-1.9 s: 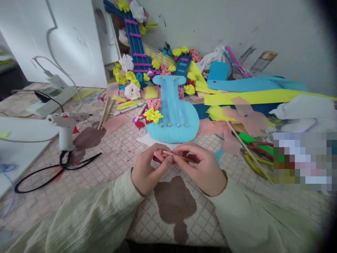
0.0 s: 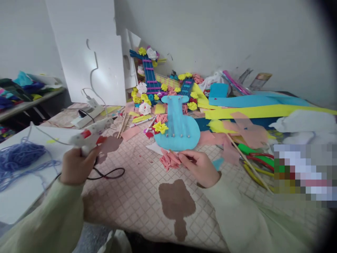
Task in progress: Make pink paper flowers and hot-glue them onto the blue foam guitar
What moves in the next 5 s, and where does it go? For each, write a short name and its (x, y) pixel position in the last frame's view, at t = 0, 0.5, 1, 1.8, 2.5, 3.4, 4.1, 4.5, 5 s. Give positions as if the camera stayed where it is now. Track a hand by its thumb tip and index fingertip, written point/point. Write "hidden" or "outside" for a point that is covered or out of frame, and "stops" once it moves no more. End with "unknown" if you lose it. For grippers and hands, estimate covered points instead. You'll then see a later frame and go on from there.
white hot glue gun: (88, 138) (156, 201) (159, 192) (159, 193) (159, 194) (152, 189) (110, 144) (99, 132) (99, 132)
left hand: (100, 146)/(97, 151) (149, 201)/(155, 191) (148, 196)/(153, 188) (144, 198)/(151, 192) (144, 199)/(152, 187) (138, 192)/(150, 183) unknown

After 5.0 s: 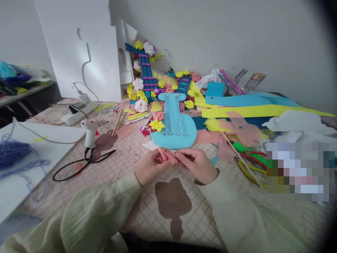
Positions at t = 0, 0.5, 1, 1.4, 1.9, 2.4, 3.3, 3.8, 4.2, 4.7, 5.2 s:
pink paper flower: (168, 157) (165, 157) (164, 159) (162, 159) (162, 160) (159, 165) (163, 157) (159, 150) (164, 152) (165, 156) (164, 157)
short wooden stick: (182, 155) (179, 156) (177, 159) (177, 161) (176, 160) (174, 161) (177, 159) (182, 157) (183, 150) (181, 155) (179, 159)
left hand: (176, 161)/(176, 161) (172, 165)/(172, 161) (170, 166)/(171, 163) (168, 166)/(171, 160) (168, 167)/(171, 158) (167, 168)/(171, 158) (170, 164)/(173, 157) (164, 153)/(164, 150) (163, 151)/(165, 150) (165, 152)/(164, 147) (164, 153)/(165, 153)
right hand: (176, 154)/(171, 157) (175, 156)/(172, 156) (173, 159)/(171, 159) (172, 161)/(171, 159) (173, 160)/(173, 157) (173, 161)/(172, 157) (173, 158)/(173, 154) (176, 155)/(174, 152) (173, 159)/(174, 150) (172, 162)/(170, 157) (171, 162)/(167, 160)

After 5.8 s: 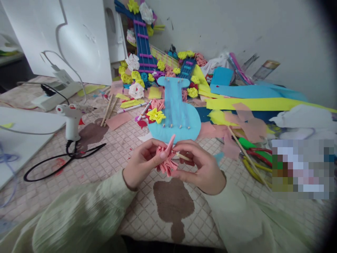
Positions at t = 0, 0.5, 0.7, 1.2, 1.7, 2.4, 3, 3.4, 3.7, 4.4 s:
pink paper flower: (167, 159) (167, 157) (169, 156) (169, 157) (172, 165) (174, 166) (174, 167) (174, 168) (172, 166) (174, 161)
short wooden stick: (185, 157) (190, 158) (190, 157) (193, 158) (200, 160) (197, 164) (194, 166) (194, 164) (193, 165) (199, 156)
left hand: (167, 154)/(167, 151) (162, 148)/(168, 146) (170, 157)/(171, 150) (172, 167)/(174, 155) (170, 171)/(177, 160) (170, 166)/(172, 161) (169, 167)/(171, 162) (172, 169)/(177, 158) (177, 172)/(172, 164) (176, 165)/(174, 164)
right hand: (172, 173)/(173, 153) (177, 163)/(178, 159) (178, 166)/(177, 154) (176, 163)/(175, 153) (179, 171)/(177, 161) (182, 168)/(183, 166) (180, 170)/(179, 168) (180, 165)/(177, 156) (178, 165)/(174, 149) (177, 160)/(179, 142)

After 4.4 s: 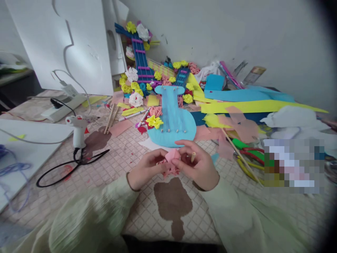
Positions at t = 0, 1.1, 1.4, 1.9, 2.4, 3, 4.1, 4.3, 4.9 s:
short wooden stick: (193, 157) (189, 159) (188, 161) (187, 155) (175, 157) (173, 157) (173, 159) (173, 159) (178, 160)
left hand: (172, 166)/(171, 165) (171, 160)/(166, 162) (172, 161)/(167, 162) (168, 156)/(168, 155) (171, 160)/(171, 156) (169, 160)/(169, 156) (171, 160)/(171, 158) (171, 161)/(171, 157) (170, 167)/(172, 158)
right hand: (174, 161)/(175, 145) (175, 159)/(174, 147) (174, 160)/(173, 149) (180, 158)/(175, 143) (177, 158)/(172, 151) (180, 159)/(170, 156) (178, 160)/(170, 159) (178, 159)/(170, 158) (175, 160)/(175, 159)

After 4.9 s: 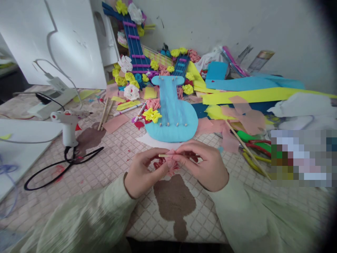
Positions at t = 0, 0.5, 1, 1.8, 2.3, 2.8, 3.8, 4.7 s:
pink paper flower: (170, 162) (169, 164) (168, 169) (169, 165) (165, 164) (163, 165) (161, 161) (165, 156)
left hand: (171, 164)/(172, 154) (172, 164)/(175, 155) (170, 162)/(173, 158) (171, 162)/(173, 155) (168, 160)/(169, 155) (164, 152)/(165, 157) (159, 146)/(164, 151) (172, 159)/(170, 160)
right hand: (176, 156)/(176, 155) (180, 154)/(176, 154) (178, 157)/(174, 156) (177, 157)/(176, 156) (176, 157)/(174, 148) (173, 158)/(173, 149) (173, 160)/(173, 157) (176, 156)/(179, 153)

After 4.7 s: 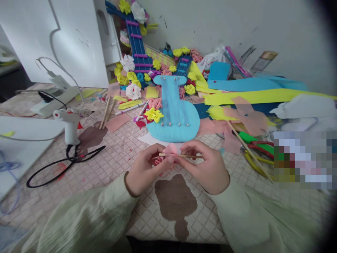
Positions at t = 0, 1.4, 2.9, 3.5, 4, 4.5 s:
pink paper flower: (167, 155) (168, 165) (170, 154) (169, 157) (169, 153) (168, 150)
short wooden stick: (180, 155) (183, 173) (181, 157) (181, 155) stops
left hand: (175, 159)/(172, 160) (175, 170)/(171, 169) (174, 158)/(172, 159) (173, 155)/(170, 160) (172, 158)/(169, 157) (171, 153)/(168, 154)
right hand: (178, 156)/(181, 153) (179, 163)/(177, 166) (176, 157)/(178, 150) (178, 156)/(180, 152) (177, 157)/(178, 150) (179, 153)/(179, 153)

